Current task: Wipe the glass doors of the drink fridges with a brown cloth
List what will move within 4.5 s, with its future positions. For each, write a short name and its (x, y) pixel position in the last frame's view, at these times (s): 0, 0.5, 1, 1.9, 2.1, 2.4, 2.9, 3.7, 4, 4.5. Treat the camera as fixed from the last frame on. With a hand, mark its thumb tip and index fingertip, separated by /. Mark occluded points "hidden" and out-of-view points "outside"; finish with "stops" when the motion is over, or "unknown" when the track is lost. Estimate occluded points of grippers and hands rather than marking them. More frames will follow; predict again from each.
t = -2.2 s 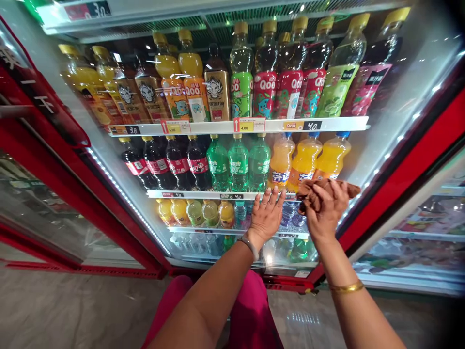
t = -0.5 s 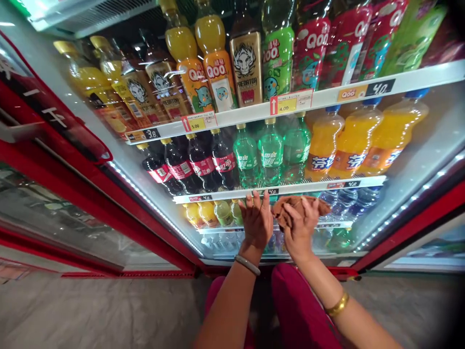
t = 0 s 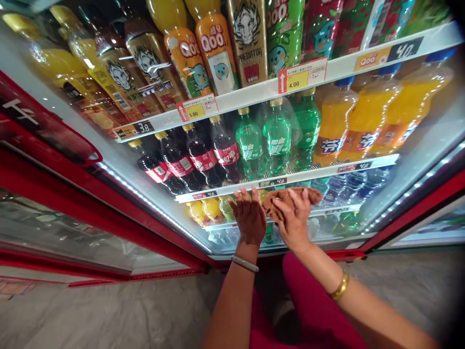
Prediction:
brown cloth: (289, 201) (265, 204) (244, 202) (213, 213) (211, 201) (199, 217) (205, 225) (251, 213) (245, 218) (274, 212)
left hand: (257, 204)/(252, 187) (239, 210)/(234, 193) (226, 212)/(217, 196) (201, 219)/(191, 205) (194, 219)/(186, 205) (188, 220)/(181, 206) (194, 227)/(184, 214) (243, 235)/(236, 215) (249, 235)/(237, 218) (277, 234)/(270, 220)
right hand: (283, 209)/(276, 199) (257, 214)/(250, 208) (237, 215)/(227, 211) (211, 223)/(197, 221) (205, 218)/(190, 216) (200, 227)/(186, 227) (206, 234)/(191, 236) (245, 229)/(237, 225) (248, 226)/(239, 223) (272, 226)/(265, 219)

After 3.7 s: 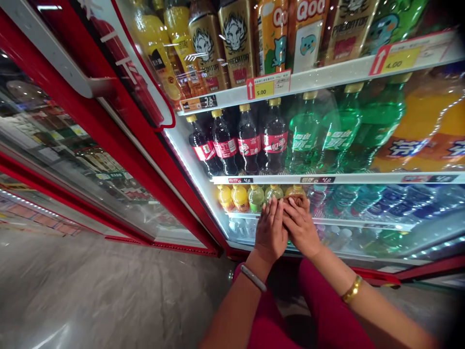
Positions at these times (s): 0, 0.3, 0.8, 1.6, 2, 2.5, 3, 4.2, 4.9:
brown cloth: (291, 205) (284, 209) (320, 208) (334, 208) (330, 212) (341, 211) (344, 215) (383, 217) (433, 218)
left hand: (277, 225)/(277, 203) (284, 227)/(278, 206) (317, 232)/(317, 214) (339, 221)/(346, 208) (337, 228)/(346, 210) (337, 220)/(337, 206) (346, 221)/(346, 208) (382, 222)/(389, 212) (435, 222)/(440, 212)
right hand: (282, 219)/(274, 213) (285, 217)/(277, 212) (315, 222)/(309, 213) (365, 207)/(357, 208) (342, 208)/(343, 198) (340, 211)/(339, 198) (342, 212)/(339, 198) (391, 211)/(393, 191) (460, 242)/outside

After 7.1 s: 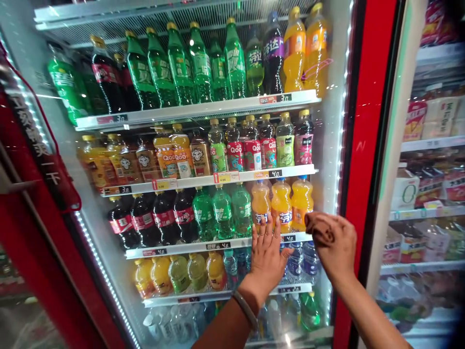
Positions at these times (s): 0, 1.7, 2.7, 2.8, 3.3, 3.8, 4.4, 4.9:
brown cloth: (320, 228) hidden (240, 202) (237, 187) (226, 197) (205, 195) (175, 192) (202, 212)
left hand: (289, 247)/(278, 220) (244, 215)/(241, 191) (226, 213)/(227, 193) (225, 212)/(223, 191) (202, 208)/(201, 189) (195, 205)/(191, 185) (182, 217)/(161, 194) (197, 212)/(197, 195)

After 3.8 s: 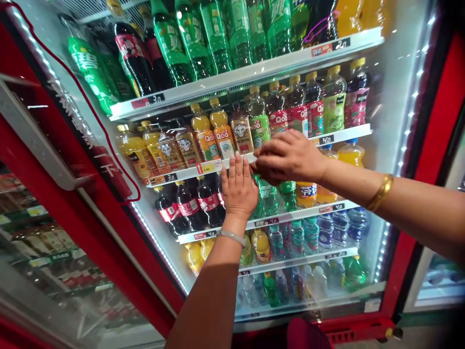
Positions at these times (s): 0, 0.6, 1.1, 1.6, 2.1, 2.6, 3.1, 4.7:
brown cloth: (269, 166) (242, 164) (265, 185) (254, 198) (263, 190) (256, 175) (251, 184) (250, 187)
left hand: (250, 181)/(245, 160) (251, 190)/(234, 167) (256, 187)/(258, 167) (252, 174)/(254, 161) (260, 181)/(262, 157) (267, 189)/(262, 161) (253, 191)/(263, 179) (247, 194)/(258, 187)
right hand: (265, 173)/(256, 165) (245, 169)/(236, 148) (265, 151)/(251, 130) (260, 153)/(250, 128) (265, 150)/(252, 126) (264, 150)/(250, 129) (264, 149)/(250, 133) (263, 155)/(251, 133)

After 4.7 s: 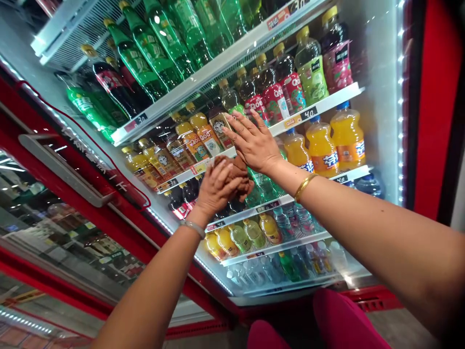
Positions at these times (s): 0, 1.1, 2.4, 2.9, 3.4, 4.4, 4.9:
brown cloth: (234, 177) hidden (218, 176) (213, 157) (213, 181) (191, 176) (189, 174)
right hand: (238, 145)/(222, 128) (238, 146)/(222, 126) (237, 150)/(220, 129) (238, 149)/(223, 130) (221, 156)/(211, 133) (220, 166)/(202, 147) (220, 167)/(204, 148)

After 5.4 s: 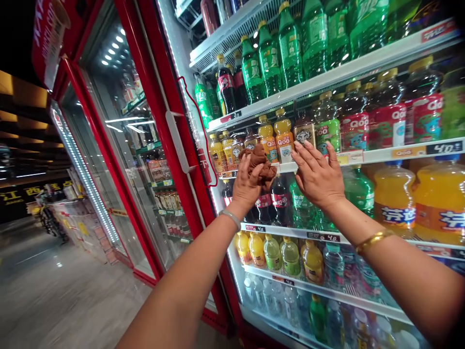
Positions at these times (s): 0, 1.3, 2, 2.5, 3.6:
brown cloth: (258, 168) (236, 180) (253, 204) (267, 209) (293, 190)
left hand: (261, 181)/(267, 169) (239, 192)/(238, 180) (248, 215)/(255, 206) (258, 220)/(269, 208) (274, 208)/(274, 194)
right hand: (296, 174)/(289, 152) (277, 187)/(265, 170) (276, 187)/(264, 170) (276, 193)/(268, 176) (297, 211)/(282, 205)

